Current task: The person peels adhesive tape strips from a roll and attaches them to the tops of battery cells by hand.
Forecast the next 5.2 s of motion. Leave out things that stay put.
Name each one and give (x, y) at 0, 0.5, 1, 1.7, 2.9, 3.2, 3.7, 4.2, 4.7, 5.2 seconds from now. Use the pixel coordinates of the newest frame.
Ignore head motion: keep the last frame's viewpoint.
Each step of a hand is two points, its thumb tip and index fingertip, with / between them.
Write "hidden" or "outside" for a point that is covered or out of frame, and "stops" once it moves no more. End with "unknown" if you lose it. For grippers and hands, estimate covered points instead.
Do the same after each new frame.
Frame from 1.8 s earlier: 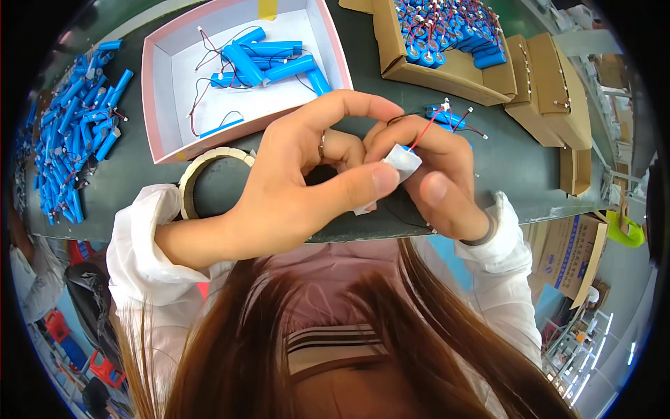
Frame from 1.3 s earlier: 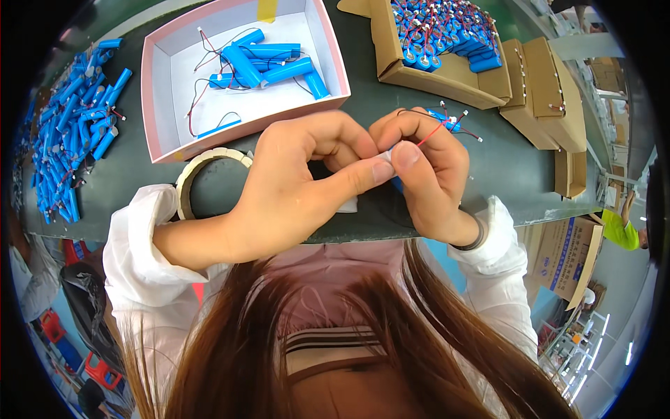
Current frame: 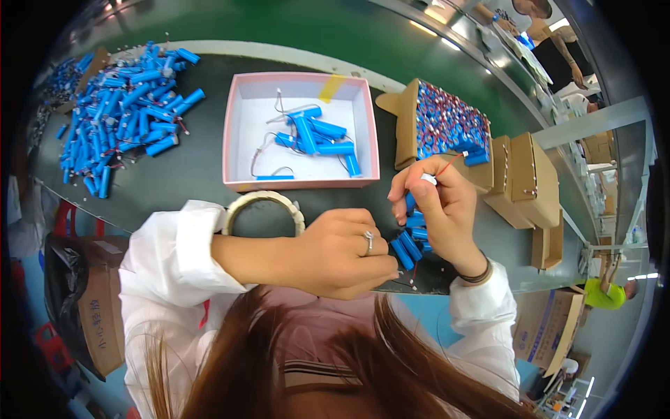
blue battery cell with wires: (419, 192) (344, 129) hidden hidden hidden hidden hidden hidden hidden hidden
blue battery cell with wires: hidden hidden hidden hidden hidden hidden (461, 193) (443, 204) (397, 230) (394, 224)
white tape backing strip: hidden hidden (403, 233) (398, 225) (408, 231) (407, 232) (405, 224) (397, 217) (390, 208) (388, 206)
left hand: (390, 273)/(389, 267) (394, 267)/(389, 262) (399, 242)/(403, 233) (398, 231)/(406, 220) (407, 238)/(421, 226) (404, 237)/(421, 227) (404, 228)/(418, 220) (404, 224)/(404, 221) (401, 230)/(396, 206) (401, 226)/(395, 206)
right hand: (417, 181)/(409, 184) (336, 130)/(332, 111) (414, 206)/(417, 195) (423, 220)/(423, 200) (430, 194)/(432, 176) (433, 205)/(436, 190) (471, 197)/(479, 192) (466, 187)/(454, 190) (412, 201)/(400, 216) (403, 225)/(380, 217)

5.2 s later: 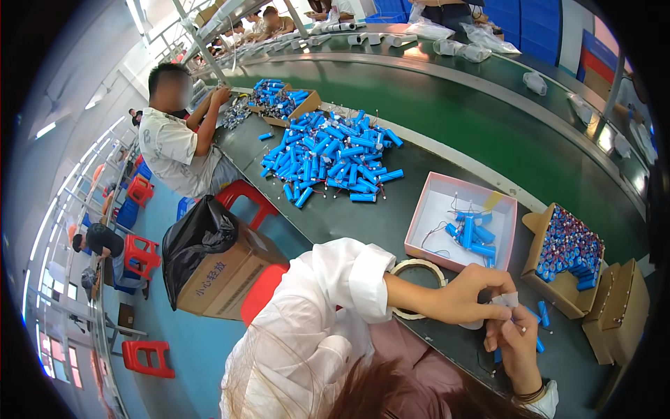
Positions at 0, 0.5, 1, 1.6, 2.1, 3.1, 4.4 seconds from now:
blue battery cell with wires: (502, 320) (502, 315) (508, 311) (507, 315) (517, 310) (517, 305) (511, 314)
white tape backing strip: (504, 302) (505, 297) (502, 295) (499, 293) (502, 307) (495, 314) (488, 315)
left hand: (506, 319)/(508, 303) (510, 300)/(506, 299) (508, 297)/(506, 295) (505, 295)/(505, 292) (500, 310)/(511, 300) (507, 304)/(504, 307) (505, 307)/(492, 314)
right hand: (508, 319)/(496, 311) (497, 317)/(506, 295) (511, 315)/(509, 299) (507, 322)/(504, 314) (507, 316)/(517, 303) (507, 310)/(522, 294) (500, 320)/(513, 301)

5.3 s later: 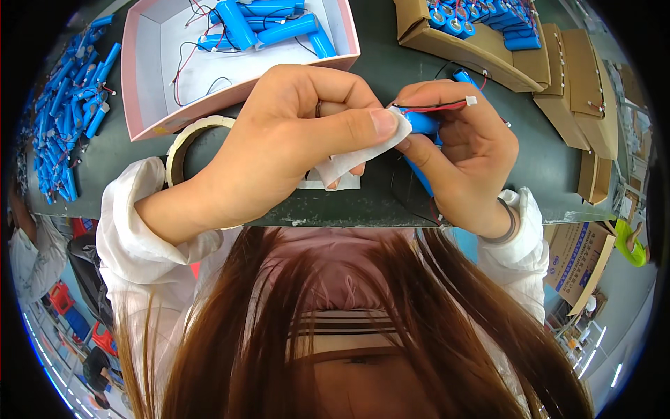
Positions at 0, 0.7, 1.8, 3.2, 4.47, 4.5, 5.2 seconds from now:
blue battery cell with wires: (419, 123) (412, 135) (454, 99) outside (278, 52) stops
blue battery cell with wires: hidden hidden hidden hidden (504, 84) (517, 92) (433, 114)
white tape backing strip: (363, 154) (365, 162) (338, 178) hidden (388, 148) (389, 148) (375, 137)
left hand: (396, 121)/(373, 146) (396, 125)/(369, 153) (389, 169)/(382, 164) (399, 174)/(391, 162) (400, 170)/(410, 128) (399, 168)/(407, 129) (383, 120)/(385, 64)
right hand: (400, 140)/(408, 98) (390, 150)/(399, 104) (458, 71)/(453, 53) outside (491, 101)/(494, 70) (506, 104)/(512, 72) (436, 131)/(455, 111)

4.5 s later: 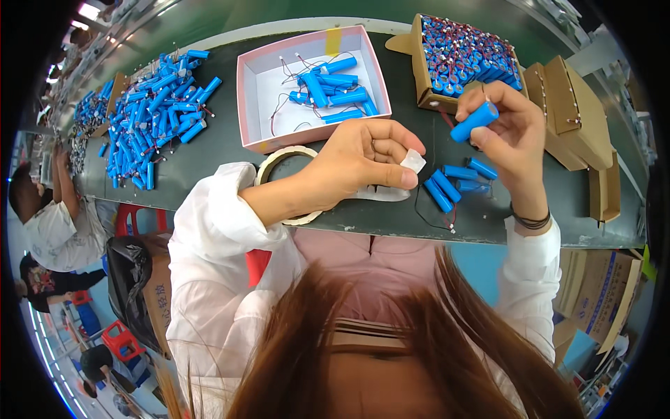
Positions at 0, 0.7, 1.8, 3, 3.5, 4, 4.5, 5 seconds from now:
blue battery cell with wires: (474, 122) (432, 146) (424, 157) (418, 163) (420, 157) (416, 163) (424, 141) (433, 115)
white tape backing strip: (409, 168) (400, 159) (403, 169) (392, 179) (406, 170) (404, 175) (393, 168) (399, 156)
left hand: (415, 178)/(420, 157) (404, 147)/(406, 119) (412, 154)/(414, 134) (405, 156)/(407, 143) (408, 165)/(413, 139) (407, 169)/(411, 147) (396, 156)/(412, 145) (402, 154)/(402, 122)
right hand: (474, 131)/(475, 111) (436, 156)/(449, 144) (424, 167)/(441, 153) (411, 176)/(432, 162) (427, 154)/(414, 121) (415, 151)/(407, 142) (410, 136)/(404, 134) (452, 99)/(421, 94)

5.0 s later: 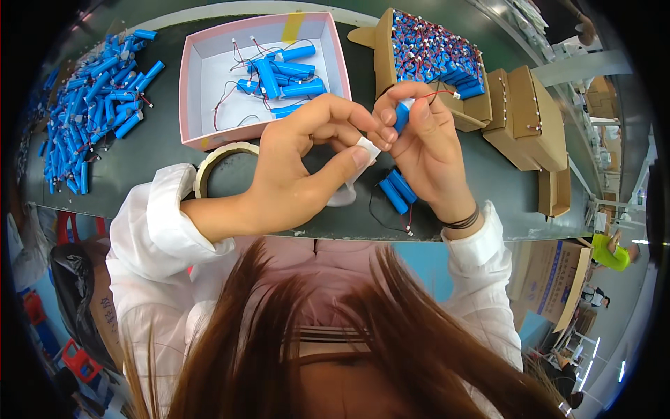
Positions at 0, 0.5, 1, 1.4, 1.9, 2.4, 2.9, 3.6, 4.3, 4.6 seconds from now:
blue battery cell with wires: (402, 115) (417, 87) (377, 73) hidden hidden hidden (286, 55) stops
white tape backing strip: (362, 157) (363, 163) (350, 175) (344, 193) (321, 182) (312, 165) (365, 166) (376, 162) (366, 163) (365, 176)
left hand: (365, 155)/(368, 121) (364, 163)/(368, 138) (355, 164)/(356, 144) (355, 159)/(354, 139) (322, 153)/(320, 129) (316, 160)/(310, 102) (364, 190)/(386, 134) (371, 177)/(373, 105) (362, 168)/(357, 166) (360, 175)/(359, 170)
right hand: (427, 100)/(391, 92) (425, 85)/(410, 54) (367, 91)/(362, 61) (264, 62)/(266, 44) (385, 180)/(382, 150) (364, 191)/(371, 163) (398, 182)/(401, 153) (407, 156)/(415, 154) (465, 135)/(467, 123) (430, 145)/(440, 129)

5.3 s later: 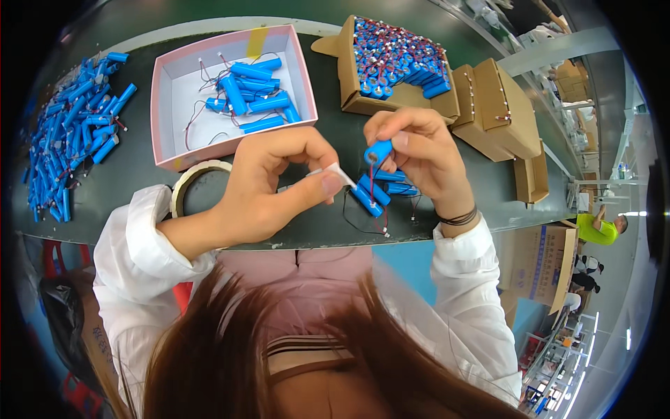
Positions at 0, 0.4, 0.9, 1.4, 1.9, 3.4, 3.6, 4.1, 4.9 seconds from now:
blue battery cell with wires: (378, 153) (355, 167) (349, 168) (354, 176) (354, 181) (353, 176) (353, 176) (346, 175) (353, 177)
white tape backing strip: (335, 174) (336, 177) (340, 182) (350, 195) (350, 193) (341, 178) (340, 178) (333, 173) (327, 184)
left hand: (333, 181)/(331, 179) (336, 183)/(332, 182) (338, 184)/(328, 187) (349, 194)/(327, 202) (343, 190)/(333, 198) (345, 173)/(334, 185) (343, 174)/(333, 186) (339, 170)/(331, 182) (342, 188)/(330, 190)
right hand: (396, 140)/(377, 132) (366, 137)/(340, 153) (363, 138)/(334, 160) (361, 160)/(340, 180) (361, 144)/(344, 166) (359, 139)/(346, 161) (359, 139)/(346, 161) (353, 159)/(336, 149) (354, 153)/(350, 140)

